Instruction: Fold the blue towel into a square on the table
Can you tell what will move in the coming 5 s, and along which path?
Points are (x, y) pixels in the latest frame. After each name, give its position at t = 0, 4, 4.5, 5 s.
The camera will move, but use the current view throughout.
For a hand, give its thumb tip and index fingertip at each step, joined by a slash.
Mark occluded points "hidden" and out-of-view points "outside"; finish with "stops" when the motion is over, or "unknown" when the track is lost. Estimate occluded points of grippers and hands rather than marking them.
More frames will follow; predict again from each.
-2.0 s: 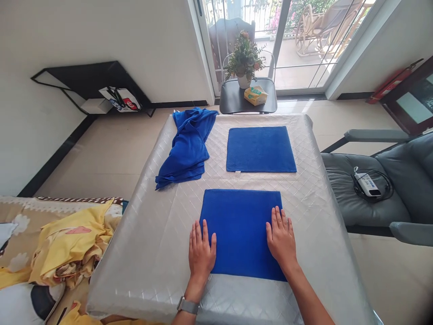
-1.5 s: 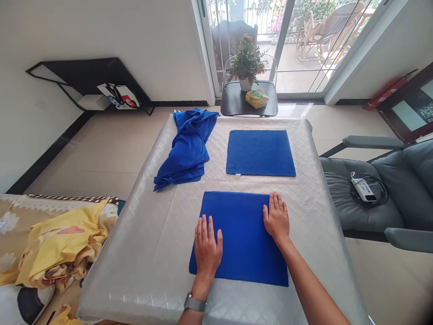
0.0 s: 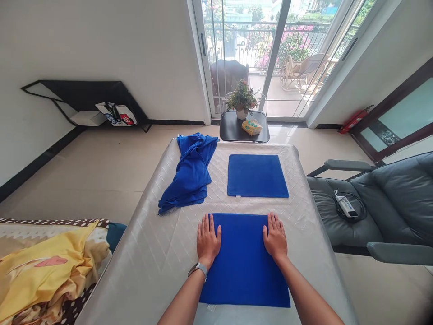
folded blue towel: (244, 257) hidden (273, 141) (258, 176)

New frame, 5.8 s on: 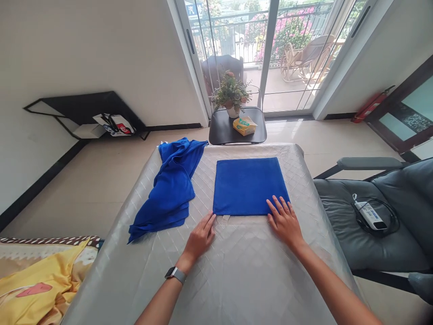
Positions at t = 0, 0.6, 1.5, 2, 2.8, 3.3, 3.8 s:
long blue towel: (170, 190) (170, 190) (170, 190) (170, 189) (141, 238) (213, 272) (277, 303)
left hand: (211, 228)/(217, 215) (140, 278)/(136, 263) (140, 278)/(138, 263) (147, 277)/(138, 262) (134, 278)/(138, 269) (141, 278)/(136, 263) (141, 277)/(135, 265)
right hand: (272, 215)/(268, 201) (270, 215)/(267, 202) (194, 206)/(196, 203) (186, 193)/(193, 193) (58, 312)/(26, 316) unknown

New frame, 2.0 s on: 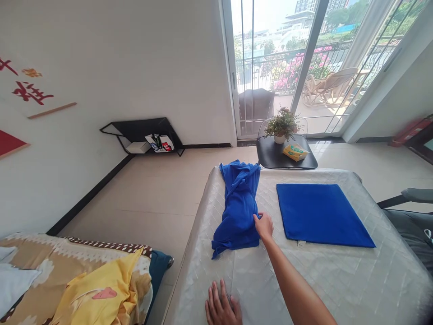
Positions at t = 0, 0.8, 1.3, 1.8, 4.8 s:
long blue towel: (239, 209) (246, 257) (310, 303) outside outside
left hand: (230, 298)/(221, 281) (221, 297)/(219, 288) (231, 298)/(222, 282) (233, 297)/(222, 283) outside
right hand: (256, 214)/(259, 214) (207, 319)/(197, 319) unknown

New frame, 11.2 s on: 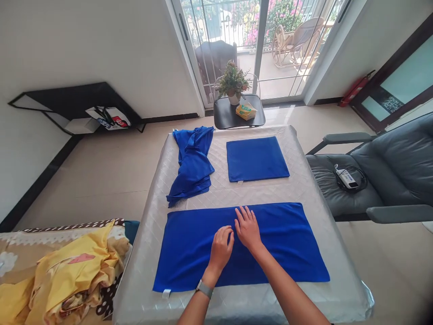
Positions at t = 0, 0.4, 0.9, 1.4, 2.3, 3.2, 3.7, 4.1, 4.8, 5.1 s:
left hand: (233, 235)/(235, 232) (233, 221)/(235, 209) (218, 222)/(219, 209) (178, 224)/(173, 211) (236, 219)/(235, 206) (179, 223)/(175, 211) (179, 222)/(176, 211) (186, 221)/(181, 210) (228, 222)/(226, 208) (197, 222)/(192, 209)
right hand: (238, 221)/(236, 210) (237, 219)/(235, 206) (247, 218)/(248, 204) (290, 214)/(294, 202) (237, 220)/(234, 207) (291, 213)/(293, 201) (290, 213)/(293, 200) (282, 214)/(283, 202) (244, 221)/(243, 207) (283, 216)/(285, 203)

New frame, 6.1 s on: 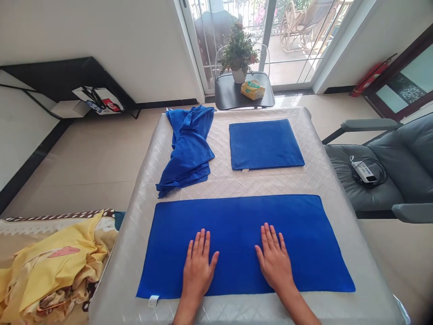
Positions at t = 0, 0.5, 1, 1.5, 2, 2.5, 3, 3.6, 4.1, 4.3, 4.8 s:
left hand: (216, 253)/(209, 232) (163, 269)/(151, 251) (242, 265)/(237, 243) (168, 271)/(153, 256) (182, 269)/(165, 252) (244, 246)/(234, 223) (167, 255)/(152, 242) (219, 233)/(211, 213) (231, 217)/(224, 198) (212, 217)/(206, 199) (173, 215)/(167, 201)
right hand: (257, 246)/(262, 227) (323, 251)/(333, 232) (244, 261)/(247, 241) (316, 258)/(325, 239) (299, 260)/(306, 240) (243, 238)/(246, 219) (310, 236)/(317, 218) (281, 229)/(286, 211) (248, 217)/(248, 199) (270, 214)/(272, 198) (305, 209)/(309, 194)

